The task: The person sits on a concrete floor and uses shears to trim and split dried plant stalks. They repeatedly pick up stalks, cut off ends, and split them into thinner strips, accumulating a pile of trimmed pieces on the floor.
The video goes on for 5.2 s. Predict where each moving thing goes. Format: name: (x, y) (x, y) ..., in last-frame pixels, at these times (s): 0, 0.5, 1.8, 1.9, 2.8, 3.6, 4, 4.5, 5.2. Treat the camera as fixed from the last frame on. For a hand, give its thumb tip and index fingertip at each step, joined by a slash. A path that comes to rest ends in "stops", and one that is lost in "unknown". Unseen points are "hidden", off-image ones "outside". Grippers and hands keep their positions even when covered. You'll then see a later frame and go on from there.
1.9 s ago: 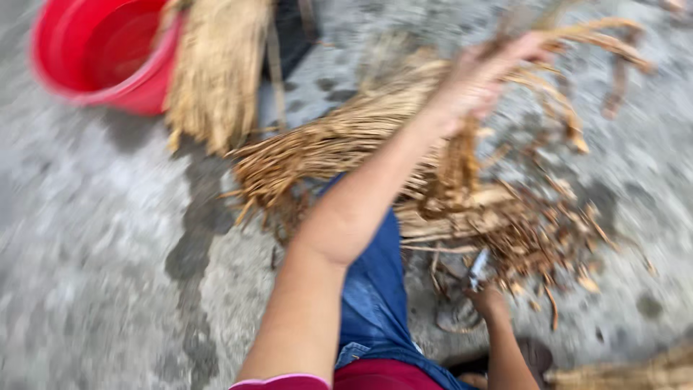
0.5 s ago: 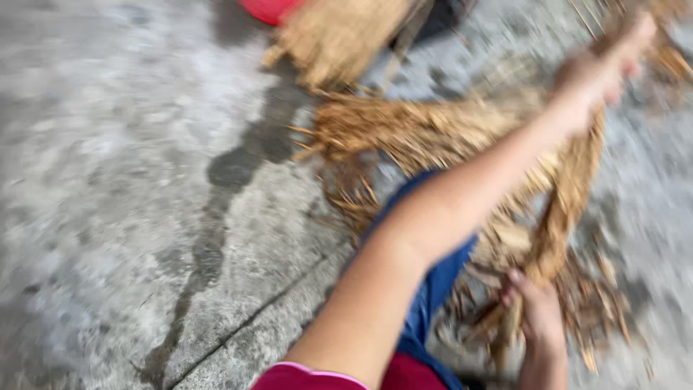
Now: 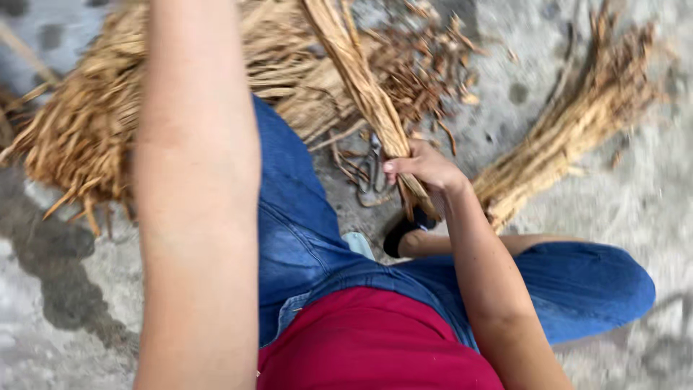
large metal shears: (374, 165) (374, 165) (374, 165) (377, 114) (373, 102) (463, 95) (447, 103) (435, 103) (464, 93)
long bundle of dried stalks: (352, 70) (617, 49) hidden hidden hidden hidden hidden hidden hidden
small bunch of dried stalks: hidden hidden hidden hidden (353, 2) (417, 16) (436, 62) (435, 71) (393, 26)
right hand: (386, 169)/(384, 164) (573, 74)/(569, 82) (406, 83)/(411, 74) (372, 116)/(383, 102) (372, 95)/(382, 81) (453, 101)/(477, 59) (429, 119)/(465, 70) (417, 118)/(461, 70) (445, 100)/(459, 79)

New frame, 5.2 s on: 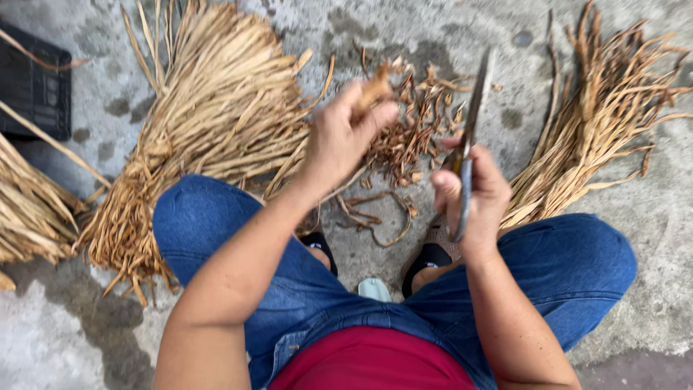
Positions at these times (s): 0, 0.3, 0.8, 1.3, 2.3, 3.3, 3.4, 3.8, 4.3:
large metal shears: (467, 146) (470, 137) (451, 103) (487, 108) (469, 212) (439, 195) (454, 191) (456, 178) (445, 137)
small bunch of dried stalks: (363, 103) (290, 73) (320, 124) (378, 93) (409, 196) (384, 172) (357, 148) (303, 114) (315, 137)
left hand: (389, 106)/(381, 95) (315, 59)/(312, 52) (331, 123)/(326, 114) (381, 92)/(384, 89) (420, 185)/(429, 175) (396, 162)/(398, 153) (362, 129)/(372, 120) (323, 105)/(312, 110) (321, 140)/(315, 137)
right hand: (432, 172)/(447, 144) (444, 152)/(450, 130) (430, 119)/(434, 105) (456, 120)/(473, 100) (425, 227)/(469, 171) (407, 214)/(425, 184) (420, 207)/(433, 182) (432, 187)/(435, 170) (420, 148)/(425, 133)

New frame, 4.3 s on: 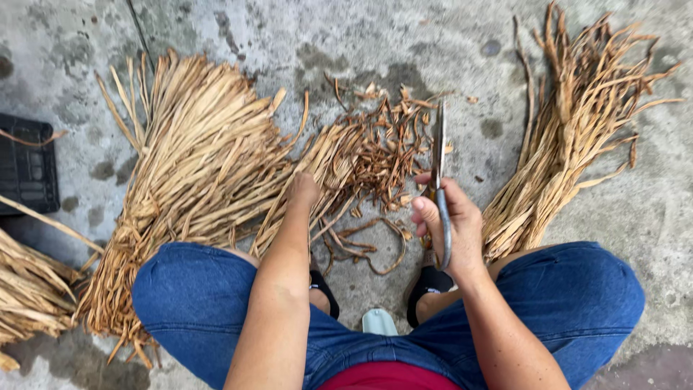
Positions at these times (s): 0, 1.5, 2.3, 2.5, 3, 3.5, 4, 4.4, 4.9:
large metal shears: (437, 186) (464, 277) (425, 287) (435, 275) (462, 262) (433, 200) (423, 204) (435, 239) (446, 294)
small bunch of dried stalks: (307, 179) (393, 279) (377, 274) (379, 266) (218, 178) (284, 168) (295, 159) (350, 183) (395, 269)
left hand: (314, 181)/(308, 178) (418, 281)/(414, 264) (406, 277)/(402, 259) (401, 269)/(400, 253) (239, 156)/(217, 149) (296, 164)/(292, 160) (306, 157)/(299, 154) (370, 177)/(378, 172) (422, 273)/(420, 249)
right hand: (414, 198)/(417, 181) (417, 306)/(442, 255) (397, 317)/(419, 266) (404, 301)/(421, 260) (434, 276)/(442, 247) (407, 212)/(417, 192) (397, 217)/(406, 195) (405, 257)/(423, 217) (413, 312)/(435, 270)

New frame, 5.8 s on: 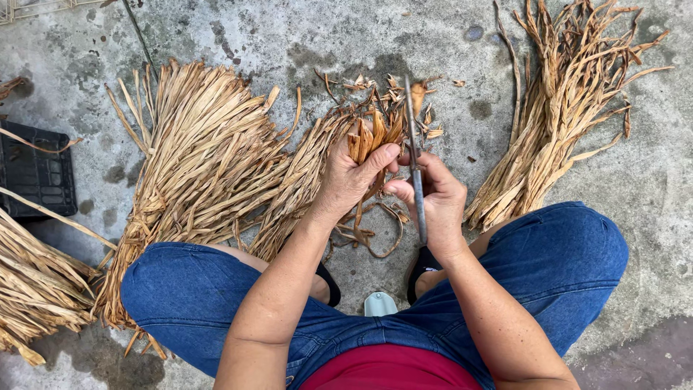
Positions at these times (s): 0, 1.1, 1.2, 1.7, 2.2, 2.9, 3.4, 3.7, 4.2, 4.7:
large metal shears: (415, 163) (416, 132) (411, 123) (384, 109) (396, 139) (441, 168) (442, 175) (391, 191) (378, 195) (417, 177)
small bunch of dried stalks: (370, 146) (256, 121) (271, 131) (276, 144) (296, 142) (367, 192) (363, 196) (329, 180) (325, 177) (180, 149)
left hand: (394, 147)/(394, 143) (271, 108)/(266, 110) (283, 128)/(277, 127) (291, 142)/(281, 136) (311, 142)/(308, 142) (383, 211)/(378, 189) (378, 204)/(381, 196) (355, 178)/(357, 170) (355, 176)/(352, 169) (193, 127)/(208, 123)
right hand: (386, 184)/(400, 157) (393, 141)/(400, 131) (388, 132)/(396, 125) (365, 116)/(371, 110) (373, 149)/(380, 137) (392, 199)/(420, 158) (393, 201)/(419, 161) (360, 220)/(387, 163) (350, 226)/(374, 175) (392, 192)/(399, 172)

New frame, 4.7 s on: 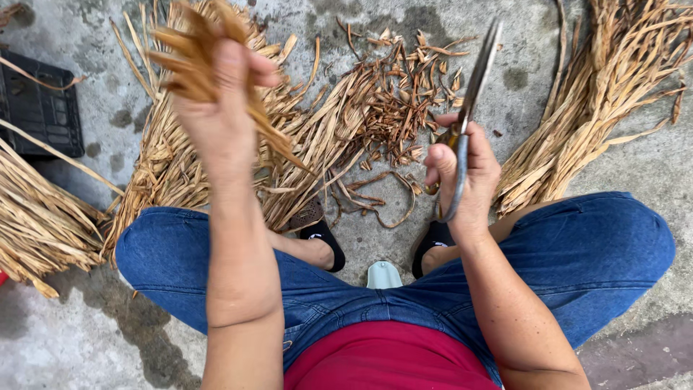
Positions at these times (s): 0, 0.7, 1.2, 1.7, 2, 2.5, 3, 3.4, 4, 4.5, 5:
large metal shears: (460, 130) (433, 79) (399, 97) (492, 131) (495, 162) (407, 185) (405, 177) (400, 176) (427, 167) (409, 145) (396, 98)
small bunch of dried stalks: (217, 70) (297, 101) (298, 78) (386, 130) (398, 170) (361, 161) (364, 161) (357, 157) (290, 133) (157, 50) (294, 97)
left hand: (232, 46)/(247, 44) (310, 104)/(304, 105) (312, 81)/(300, 78) (406, 144)/(411, 130) (413, 187)/(418, 167) (381, 164)/(383, 167) (386, 163)/(387, 166) (378, 161)/(381, 163) (315, 128)/(320, 117) (183, 23)/(173, 31) (304, 100)/(295, 91)
right hand: (431, 144)/(440, 124) (409, 88)/(416, 77) (372, 109)/(385, 92) (427, 152)/(480, 108) (436, 170)/(475, 141) (369, 213)/(408, 152) (373, 203)/(394, 160) (369, 199)/(391, 164) (398, 183)/(406, 167) (389, 152)/(390, 143) (376, 103)/(380, 96)

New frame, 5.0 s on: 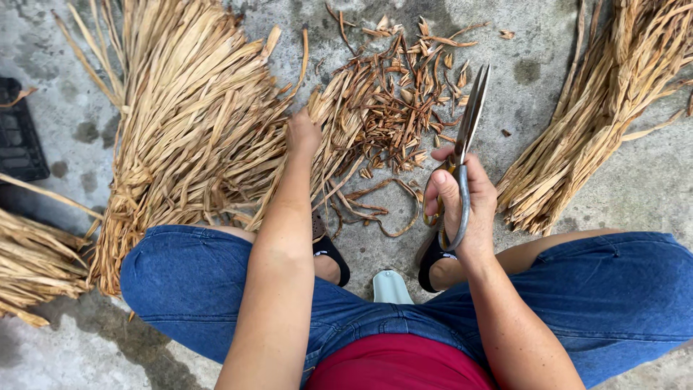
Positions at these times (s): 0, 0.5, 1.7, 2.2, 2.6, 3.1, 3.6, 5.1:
large metal shears: (458, 163) (452, 178) (462, 298) (453, 286) (455, 278) (476, 272) (461, 214) (541, 285)
small bunch of dried stalks: (309, 117) (320, 106) (395, 272) (400, 267) (396, 261) (185, 317) (310, 128) (436, 287)
left hand: (320, 120)/(309, 110) (338, 103)/(333, 97) (429, 273)/(427, 250) (438, 270)/(437, 253) (433, 267)/(430, 246) (232, 299)/(184, 286) (320, 137)/(310, 129) (458, 309)/(459, 280)
right hand: (437, 169)/(436, 156) (424, 191)/(432, 169) (419, 327)/(464, 270) (413, 317)/(457, 262) (421, 307)/(442, 262) (443, 287)/(454, 254) (430, 224)/(441, 201) (471, 297)/(518, 264)

